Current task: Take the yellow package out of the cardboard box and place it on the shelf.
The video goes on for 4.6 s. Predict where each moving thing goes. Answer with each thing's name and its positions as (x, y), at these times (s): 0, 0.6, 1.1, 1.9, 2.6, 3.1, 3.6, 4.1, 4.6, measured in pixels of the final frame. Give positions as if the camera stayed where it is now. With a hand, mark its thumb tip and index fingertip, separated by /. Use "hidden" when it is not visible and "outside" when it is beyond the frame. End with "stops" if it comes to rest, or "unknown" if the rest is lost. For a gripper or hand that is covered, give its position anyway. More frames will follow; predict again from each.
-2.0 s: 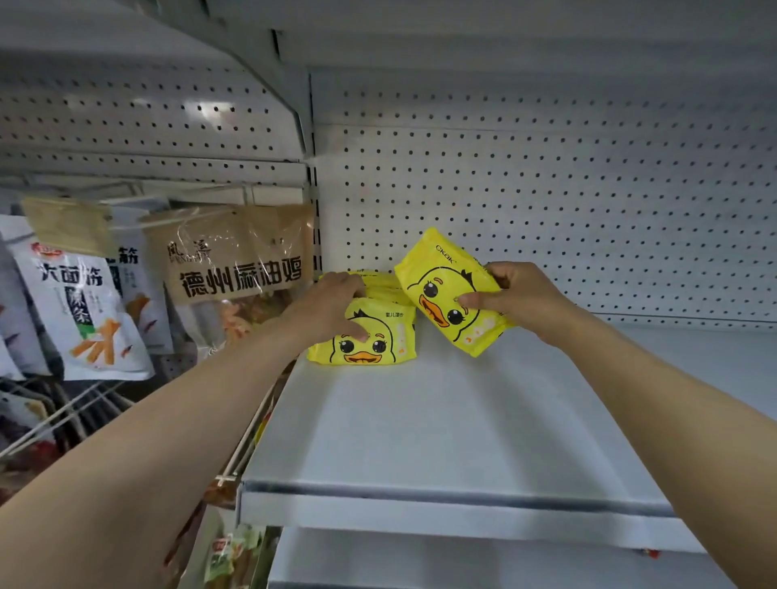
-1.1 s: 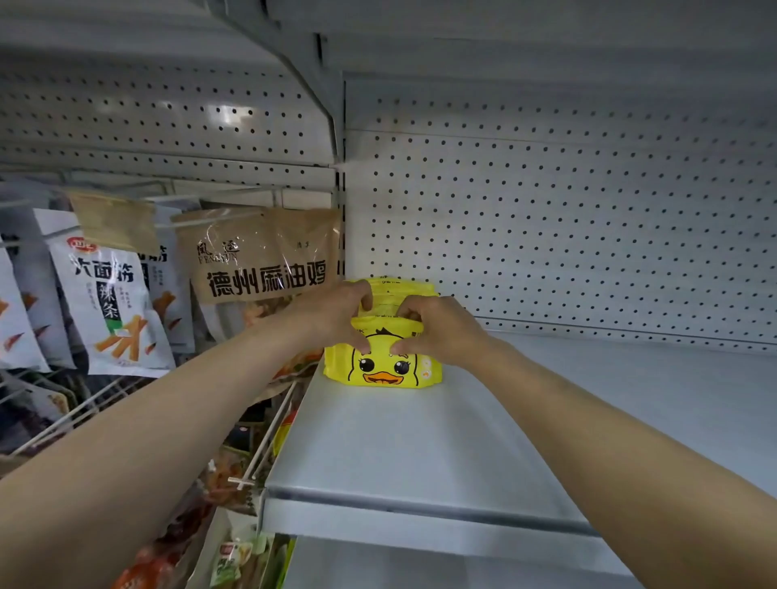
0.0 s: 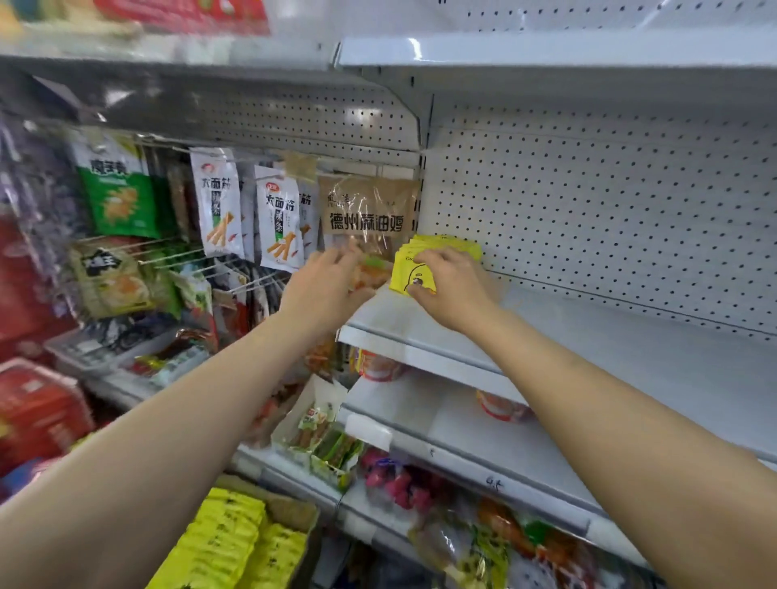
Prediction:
yellow duck wipes pack: (419, 272) (434, 276) stops
yellow duck wipes pack: hidden outside outside outside outside outside outside (117, 561) (210, 479)
yellow duck wipes pack: hidden hidden hidden hidden (142, 511) (135, 513) (133, 529) (174, 478) (271, 406)
left hand: (373, 290)/(360, 259) (202, 374)/(184, 340) (93, 380)/(84, 356) (120, 534)/(129, 512) (122, 552)/(127, 539) (102, 568)/(91, 585) (86, 572)/outside (93, 543)/(117, 536) (196, 484)/(210, 475)
right hand: (408, 285)/(415, 259) (251, 357)/(263, 317) (128, 371)/(147, 342) (142, 523)/(158, 510) (141, 526)/(152, 517) (132, 529)/(149, 516) (141, 521)/(150, 521) (181, 460)/(200, 458) (274, 416)/(282, 402)

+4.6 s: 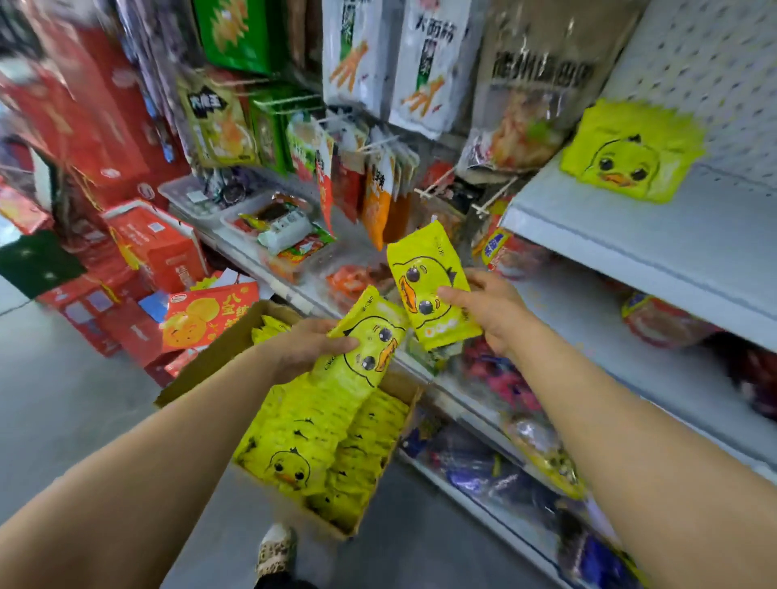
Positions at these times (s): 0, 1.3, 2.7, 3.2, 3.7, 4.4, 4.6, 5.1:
yellow duck wipes pack: (362, 344) (609, 189) hidden hidden hidden hidden hidden hidden
yellow duck wipes pack: (432, 285) outside (617, 179) (616, 177) (634, 176) stops
left hand: (356, 348)/(362, 340) (621, 175)/(619, 150) (607, 166)/(614, 131) (605, 166)/(602, 116) (597, 224)/(580, 164) (336, 237)/(310, 186) (261, 213)/(240, 171) (232, 260)/(231, 242)
right hand: (435, 297)/(441, 283) outside (629, 172)/(650, 145) (650, 166)/(680, 135) (683, 218)/(699, 164) (392, 239)/(400, 179) (301, 224)/(309, 179) (259, 260)/(272, 245)

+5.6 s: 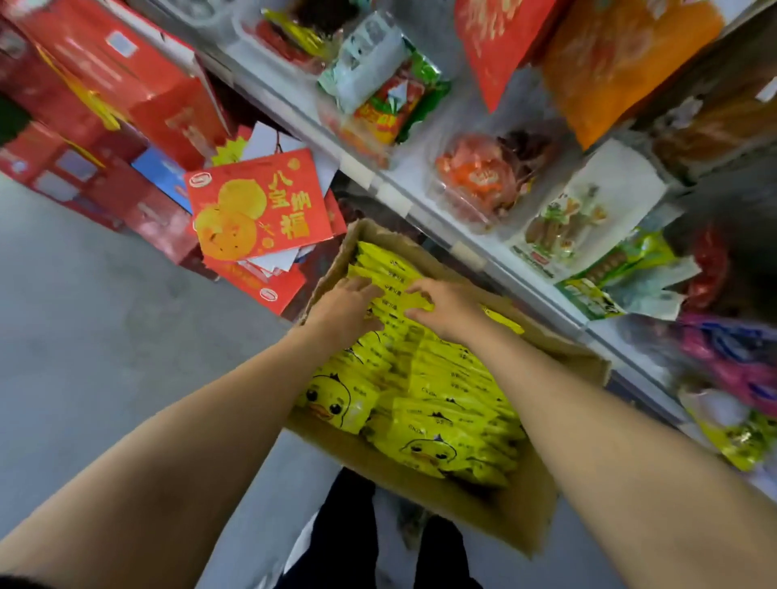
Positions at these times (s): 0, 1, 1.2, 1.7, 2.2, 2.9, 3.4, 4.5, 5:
yellow duck wipes pack: hidden hidden hidden (385, 318) (427, 376) outside outside outside outside
yellow duck wipes pack: hidden (394, 286) (393, 285) (403, 294) (471, 299) hidden hidden hidden hidden
left hand: (382, 325)/(382, 289) (378, 325)/(375, 290) (377, 325)/(379, 292) (388, 314)/(382, 302) (435, 331)/(425, 334) outside outside outside unknown
right hand: (404, 314)/(406, 294) (395, 308)/(411, 290) (399, 297)/(407, 290) (411, 294)/(418, 303) (510, 285)/(507, 286) outside unknown

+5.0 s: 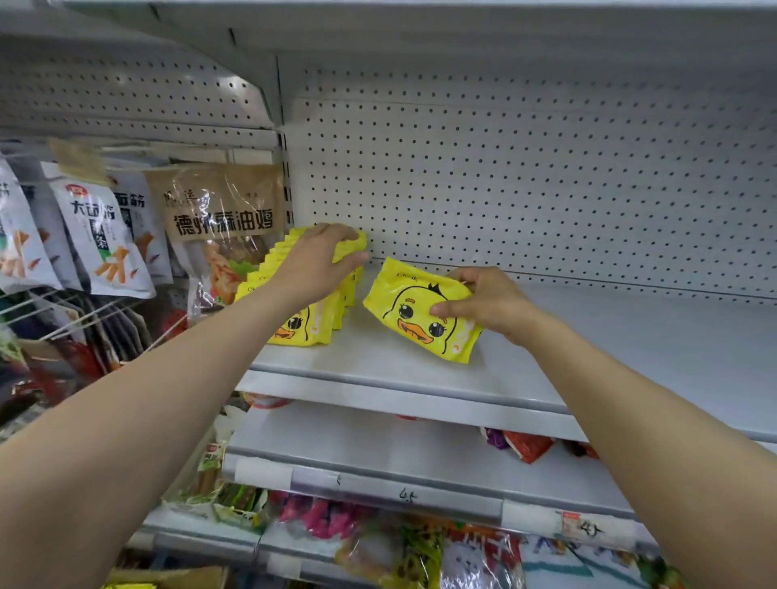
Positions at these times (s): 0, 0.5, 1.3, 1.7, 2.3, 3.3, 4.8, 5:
yellow duck wipes pack: (424, 310) (420, 278) (406, 261) stops
left hand: (366, 256)/(356, 235) (402, 264)/(404, 251) (398, 255)/(392, 235) (389, 256)/(386, 229) (351, 259)/(345, 219) outside outside outside
right hand: (430, 316)/(435, 293) (433, 268)/(445, 250) (417, 271)/(430, 245) (410, 265)/(432, 233) (407, 253)/(417, 221) outside outside outside

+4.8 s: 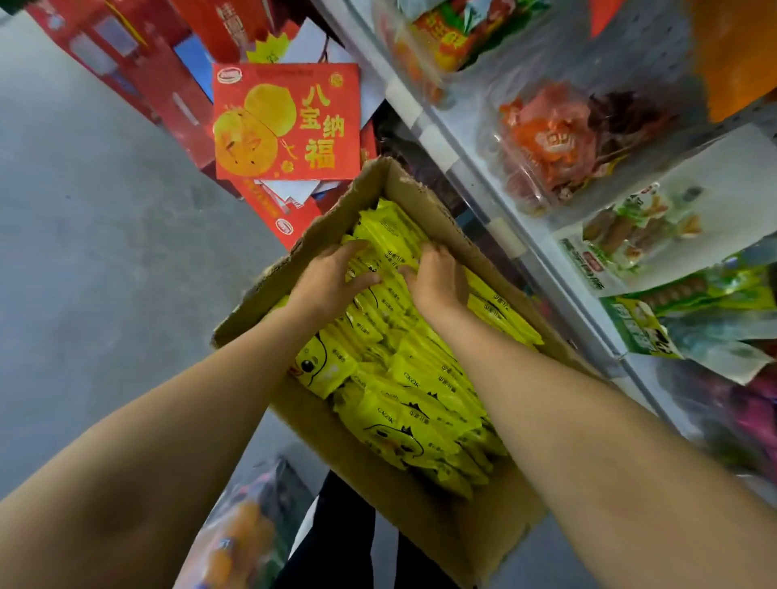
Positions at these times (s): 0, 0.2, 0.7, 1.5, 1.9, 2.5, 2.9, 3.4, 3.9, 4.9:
yellow duck wipes pack: (407, 231) (413, 227) (450, 301) (485, 350) (676, 435) hidden hidden hidden hidden hidden
yellow duck wipes pack: hidden hidden (384, 260) (370, 340) (430, 400) hidden hidden hidden hidden hidden
left hand: (380, 278)/(363, 244) (379, 272)/(361, 232) (377, 286)/(392, 236) (364, 325)/(342, 328) (456, 390)/(388, 304) unknown
right hand: (404, 263)/(421, 254) (426, 242)/(430, 258) (469, 281)/(463, 307) (481, 331)/(495, 326) (646, 369)/(660, 349) unknown

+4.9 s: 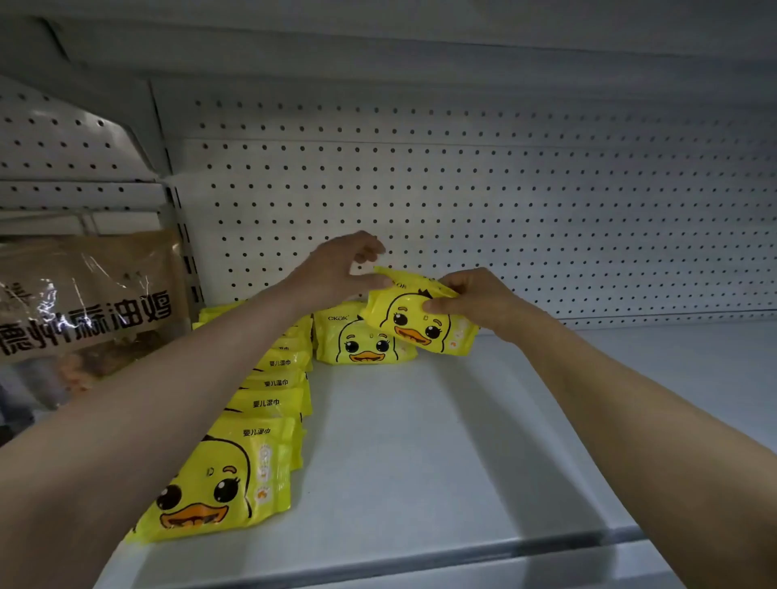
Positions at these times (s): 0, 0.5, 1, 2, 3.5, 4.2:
yellow duck wipes pack: (421, 313) (368, 347) (361, 348) (512, 492) hidden hidden
left hand: (390, 281)/(384, 253) (352, 349)/(343, 312) (342, 342)/(323, 300) outside outside outside
right hand: (424, 310)/(428, 300) (373, 348)/(382, 317) (385, 346)/(394, 304) outside outside outside

